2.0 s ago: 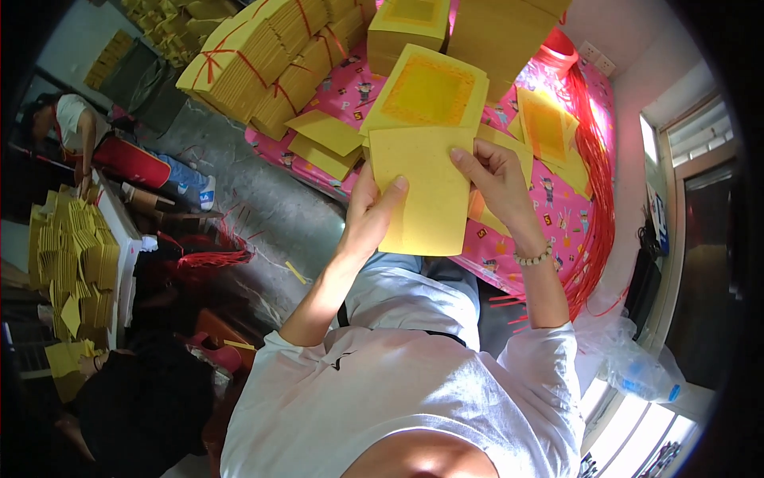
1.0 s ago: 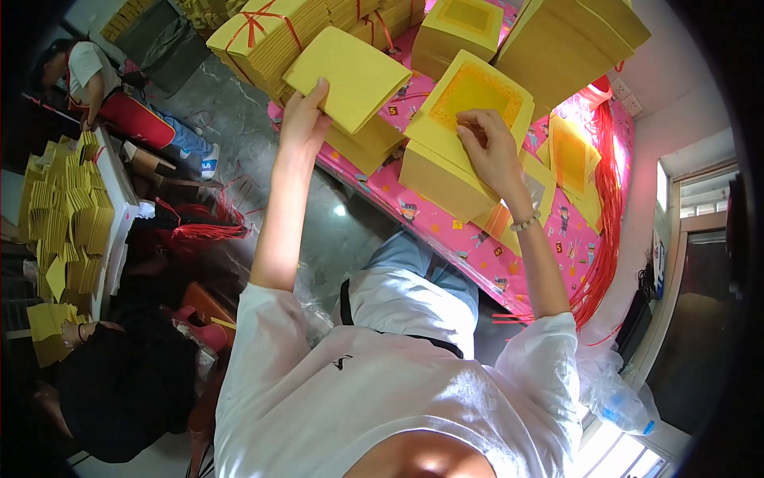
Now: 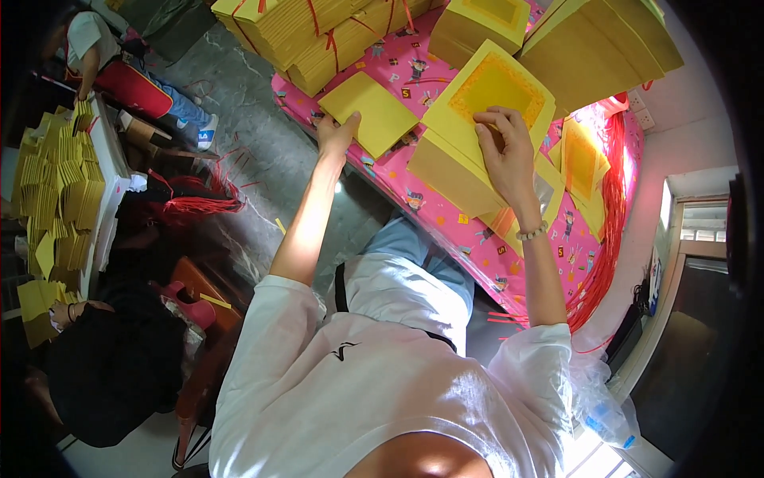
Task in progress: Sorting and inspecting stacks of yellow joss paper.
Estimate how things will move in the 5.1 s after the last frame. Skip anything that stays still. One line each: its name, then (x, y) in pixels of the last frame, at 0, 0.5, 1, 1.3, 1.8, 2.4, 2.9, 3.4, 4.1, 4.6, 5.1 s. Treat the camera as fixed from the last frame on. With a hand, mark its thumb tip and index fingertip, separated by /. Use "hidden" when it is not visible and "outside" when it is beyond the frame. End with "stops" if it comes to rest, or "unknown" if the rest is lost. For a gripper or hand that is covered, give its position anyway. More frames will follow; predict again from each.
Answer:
folded bunch of gold-foil yellow joss paper: (369, 114) (368, 114) (368, 114) (401, 108) stops
thick stack of gold-foil yellow joss paper: (481, 119) (481, 119) (481, 119) (481, 119) (495, 119) (493, 124) (486, 196) stops
left hand: (357, 112)/(351, 106) (356, 113)/(348, 106) (355, 116)/(326, 106) (376, 97)/(354, 79) (459, 144)/(437, 92) (447, 165)/(432, 101) (466, 179)/(486, 155) (472, 173)/(475, 162) stops
right hand: (482, 128)/(481, 119) (482, 127)/(480, 119) (508, 131)/(510, 118) (537, 116)/(549, 104) (529, 82)/(533, 74) (531, 90)/(532, 83) (536, 138)/(539, 126) (510, 197)/(513, 189) (512, 188)/(510, 185) stops

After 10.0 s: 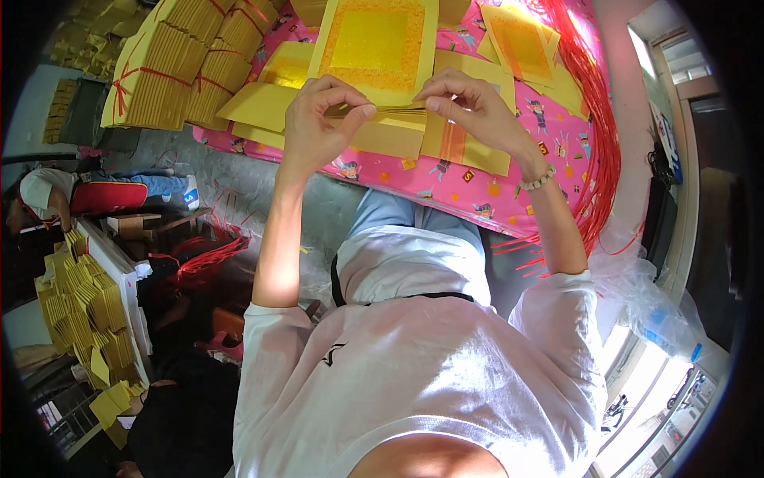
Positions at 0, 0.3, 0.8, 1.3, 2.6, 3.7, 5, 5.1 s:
folded bunch of gold-foil yellow joss paper: (374, 49) (372, 47) (374, 39) (384, 48) (393, 37) (413, 41) (402, 80) (405, 81)
left hand: (369, 110)/(364, 106) (367, 109)/(362, 106) (359, 90)/(362, 73) (345, 83)/(348, 70) (371, 43)/(362, 16) (386, 37)/(380, 13) (370, 64)/(367, 45) (371, 66)/(368, 47)
right hand: (430, 107)/(422, 102) (430, 118)/(424, 98) (431, 83)/(425, 68) (425, 71)/(438, 41) (400, 54)/(406, 21) (426, 52)/(432, 16) (445, 30)/(433, 28) (450, 28)/(437, 27)

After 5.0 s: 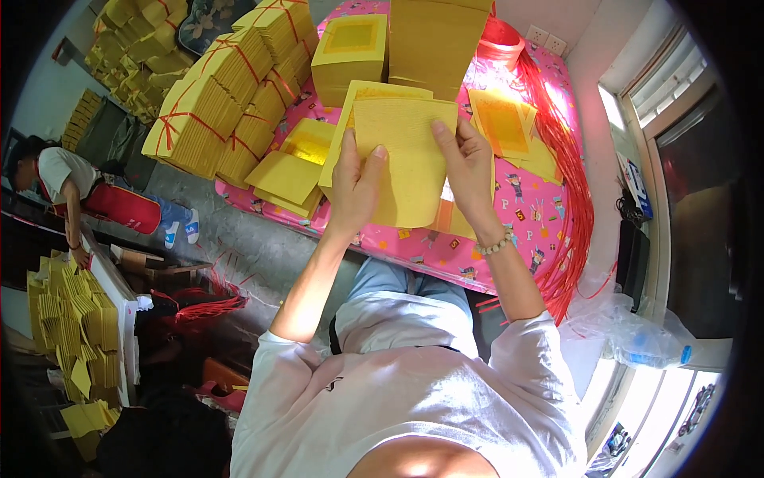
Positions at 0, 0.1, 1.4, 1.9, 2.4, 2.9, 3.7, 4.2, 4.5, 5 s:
folded bunch of gold-foil yellow joss paper: (288, 172) (288, 172) (288, 172) (288, 172) (288, 172) (309, 178) (300, 178) (281, 181) hidden hidden
folded bunch of gold-foil yellow joss paper: (403, 161) (405, 162) (377, 152) (361, 154) (365, 174) (424, 147) (417, 147) (309, 129) (292, 165) (298, 182)
left hand: (380, 147)/(378, 132) (381, 149)/(379, 133) (357, 135)/(360, 117) (341, 145)/(339, 131) (331, 167)/(333, 157) (325, 134)/(333, 118) (318, 130)/(313, 127) (305, 214)/(302, 198) (312, 218)/(303, 205) (313, 221)/(301, 204)
right hand: (436, 122)/(428, 120) (440, 120)/(431, 119) (405, 175)/(402, 181) (400, 168)/(395, 171) (392, 151)/(385, 148) (453, 133)/(444, 127) (446, 129)/(437, 122) (314, 100)/(319, 101) (280, 144)/(288, 139) (292, 165)/(299, 159)

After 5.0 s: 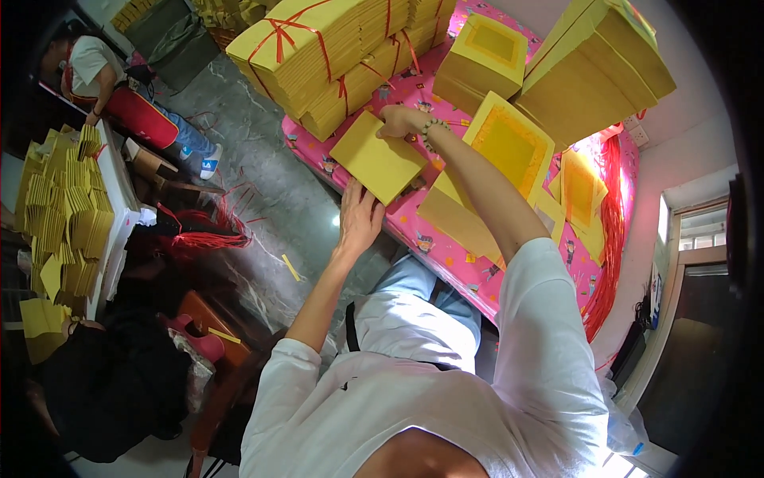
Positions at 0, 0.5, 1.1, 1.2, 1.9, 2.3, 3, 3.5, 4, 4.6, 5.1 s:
thin stack of silver-foil yellow joss paper: (546, 219) (546, 219) (546, 219) (546, 219) (546, 219) (546, 219) (546, 219) (537, 253) (535, 256) (550, 247) (550, 247)
left hand: (380, 204)/(375, 182) (382, 203)/(367, 180) (379, 196)/(364, 176) (381, 188)/(366, 176) (404, 164)/(394, 155) (423, 137)/(443, 150) (432, 161)/(447, 166) (408, 227)/(404, 212) (460, 302)/(469, 287) (500, 288)/(513, 281) (506, 284)/(508, 282)
right hand: (377, 136)/(384, 132) (380, 135)/(387, 130) (380, 140)/(385, 126) (380, 135)/(385, 121) (514, 197)/(514, 192) (514, 205)/(498, 200) (511, 221)/(502, 210) (549, 252)/(545, 255) (543, 261)/(544, 259) (523, 311)/(536, 296) (532, 303)/(533, 298)

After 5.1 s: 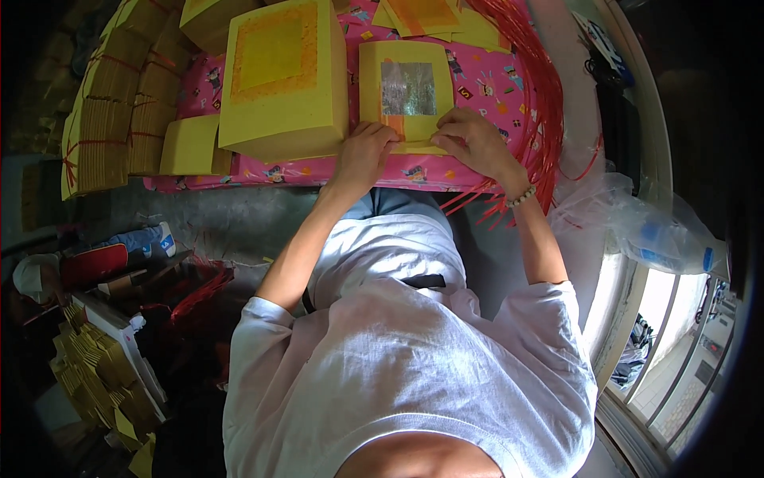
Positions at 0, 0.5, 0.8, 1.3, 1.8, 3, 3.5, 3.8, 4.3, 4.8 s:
bunch of silver-foil yellow joss paper: (407, 93) (406, 92) (406, 91) (410, 78) (441, 105) (439, 96) (437, 100) (440, 100) (451, 113) (447, 116)
left hand: (393, 144)/(394, 141) (390, 142)/(393, 139) (390, 144)/(394, 140) (399, 128)/(411, 107) (428, 140)/(441, 125) (423, 95)/(420, 71) (427, 95)/(423, 78) (425, 85)/(419, 67) (433, 104)/(428, 85) (431, 105)/(423, 76)
right hand: (441, 142)/(441, 136) (440, 139)/(440, 134) (440, 138)/(440, 134) (450, 110)/(455, 86) (476, 140)/(452, 77) (441, 99)/(448, 81) (449, 95)/(443, 87) (452, 96)/(445, 87) (464, 113)/(455, 104) (461, 120)/(449, 110)

